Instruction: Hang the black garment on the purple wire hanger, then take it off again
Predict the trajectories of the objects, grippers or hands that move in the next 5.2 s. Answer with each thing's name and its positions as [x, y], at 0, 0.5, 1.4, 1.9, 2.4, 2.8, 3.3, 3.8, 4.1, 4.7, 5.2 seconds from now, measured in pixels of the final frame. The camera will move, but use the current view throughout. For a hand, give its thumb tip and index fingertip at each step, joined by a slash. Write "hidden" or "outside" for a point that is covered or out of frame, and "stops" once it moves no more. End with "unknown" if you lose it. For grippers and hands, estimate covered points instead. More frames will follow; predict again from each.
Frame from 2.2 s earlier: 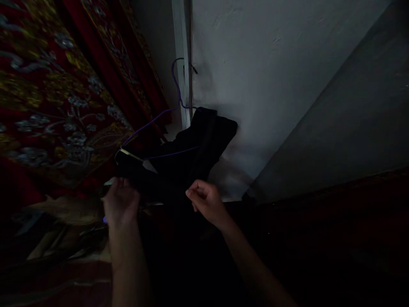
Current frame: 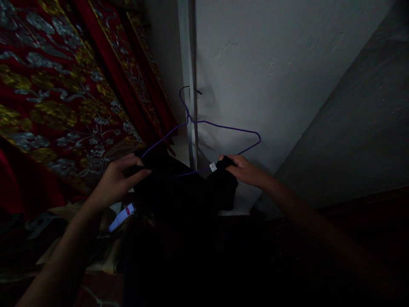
black garment: [189, 217] [200, 204] [206, 204] [201, 203] [199, 204] [188, 210] [168, 232] [211, 197] [197, 207] [213, 200] [205, 197]
purple wire hanger: [195, 145] [197, 137] [194, 137] [192, 139] [190, 140] [152, 150] [144, 191] [220, 129] [194, 139] [195, 141] [199, 138]
left hand: [150, 169]/[144, 173] [159, 153]/[164, 146] [166, 131]/[166, 131] [171, 128]/[174, 127] [154, 138]/[156, 137] [157, 126]/[159, 133] [174, 139]/[191, 158] unknown
right hand: [220, 167]/[223, 173] [252, 141]/[260, 123] [248, 145]/[247, 156] unknown

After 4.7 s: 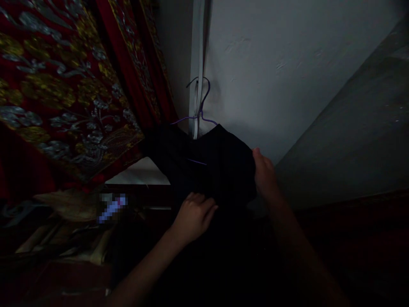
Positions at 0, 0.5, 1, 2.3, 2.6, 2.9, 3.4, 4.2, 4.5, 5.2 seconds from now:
black garment: [211, 196] [202, 193] [202, 194] [200, 191] [203, 193] [201, 195] [204, 198] [221, 209] [211, 209] [187, 241]
purple wire hanger: [198, 136] [202, 133] [202, 133] [202, 133] [202, 133] [202, 133] [202, 133] [209, 141] [205, 140] [192, 136]
left hand: [212, 205]/[210, 209] [207, 206]/[211, 203] [200, 202]/[202, 196] [208, 194]/[204, 199] [200, 147]/[198, 150] [204, 146]/[202, 151] [204, 150]/[201, 155] [193, 147]/[172, 137] [170, 129]/[169, 132] [164, 188]/[163, 188]
right hand: [254, 148]/[243, 155] [209, 209]/[210, 201] [203, 212]/[202, 208] [207, 207]/[205, 212] [208, 207]/[208, 215] [207, 207]/[207, 211] [208, 145]/[207, 150] [294, 174]/[294, 175] [259, 192]/[261, 198] [204, 194]/[190, 203]

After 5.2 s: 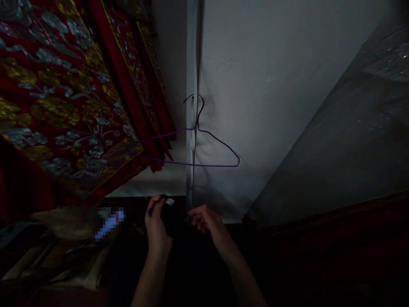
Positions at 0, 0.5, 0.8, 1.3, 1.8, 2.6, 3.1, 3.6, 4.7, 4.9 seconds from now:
black garment: [189, 256] [190, 265] [206, 257] [184, 226] [194, 219] [200, 207] [209, 207] [204, 202] [145, 237] [157, 241]
purple wire hanger: [192, 147] [192, 147] [192, 147] [192, 147] [211, 144] [200, 143] [200, 145] [202, 144] [150, 177] [138, 185]
left hand: [164, 199]/[162, 199] [181, 203]/[194, 190] [189, 248]/[188, 246] [145, 207]/[144, 214] [145, 169]/[145, 175] [162, 148]/[161, 148] [169, 136]/[167, 136] [175, 140]/[173, 136] unknown
right hand: [204, 204]/[190, 214] [182, 226]/[184, 222] [221, 220]/[204, 210] [205, 167]/[201, 171] [229, 166]/[231, 174] [248, 152]/[246, 150] unknown

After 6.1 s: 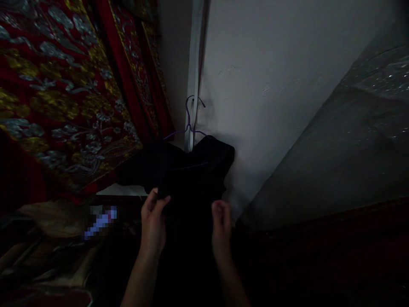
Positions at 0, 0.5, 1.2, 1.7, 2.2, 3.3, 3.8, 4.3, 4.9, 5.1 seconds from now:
black garment: [189, 205] [174, 209] [187, 209] [187, 210] [184, 207] [180, 205] [178, 226] [184, 273] [183, 230] [181, 226]
left hand: [170, 195]/[166, 193] [170, 215]/[166, 212] [183, 228]/[186, 229] [180, 228]/[181, 232] [183, 222]/[177, 218] [133, 143]/[134, 144] [135, 197]/[139, 197] [184, 211]/[188, 210] [157, 212]/[158, 211] [150, 209]/[150, 209]
right hand: [216, 200]/[216, 203] [180, 223]/[181, 238] [184, 222]/[185, 236] [184, 225]/[182, 237] [192, 180]/[191, 191] [183, 179]/[182, 188] [187, 228]/[190, 240] [182, 224]/[175, 217] [204, 164]/[200, 160] [205, 166]/[204, 170]

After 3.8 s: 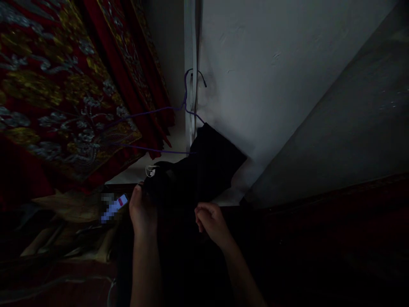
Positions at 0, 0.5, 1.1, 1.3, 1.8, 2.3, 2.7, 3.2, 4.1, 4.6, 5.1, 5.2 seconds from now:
black garment: [185, 209] [194, 249] [190, 212] [188, 208] [191, 207] [192, 204] [191, 208] [189, 209] [192, 200] [202, 218] [209, 193] [208, 193]
purple wire hanger: [179, 130] [179, 130] [179, 130] [179, 130] [197, 134] [196, 134] [196, 134] [197, 136] [195, 129] [196, 132] [193, 129] [193, 129]
left hand: [141, 184]/[144, 184] [190, 194]/[194, 193] [163, 197]/[164, 196] [157, 195]/[157, 195] [146, 157]/[145, 162] unknown
right hand: [194, 210]/[197, 221] [188, 207]/[181, 201] [208, 148]/[203, 144] [208, 149]/[208, 154] [215, 149]/[220, 157] [215, 151]/[221, 160] [214, 157]/[217, 165] [212, 157]/[219, 165] [228, 148]/[228, 133] [235, 172]/[221, 168] [253, 117]/[246, 108] [242, 117]/[245, 103]

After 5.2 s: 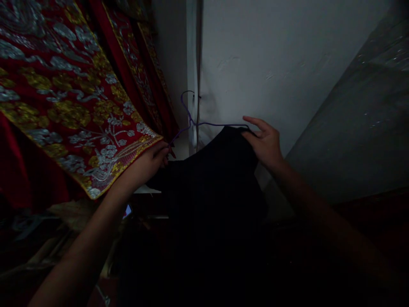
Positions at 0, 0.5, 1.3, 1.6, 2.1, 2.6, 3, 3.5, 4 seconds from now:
black garment: [211, 205] [205, 199] [199, 209] [197, 209] [194, 209] [192, 209] [189, 209] [181, 226] [174, 228]
purple wire hanger: [196, 142] [195, 142] [189, 148] [190, 148] [189, 147] [190, 144] [190, 143] [192, 148] [198, 149]
left hand: [171, 150]/[170, 158] [166, 153]/[168, 162] [158, 192]/[157, 163] [152, 189]/[134, 149] [123, 196]/[129, 176] [132, 167]/[137, 164] [126, 166]/[127, 165] [134, 179]/[135, 182] [144, 152]/[151, 156]
right hand: [241, 133]/[243, 120] [233, 137]/[238, 125] [222, 133]/[222, 133] [225, 133]/[227, 143] [226, 134]/[231, 144] [227, 136]/[234, 146] [223, 144]/[228, 145] [191, 172]/[191, 170] [195, 170]/[209, 178]

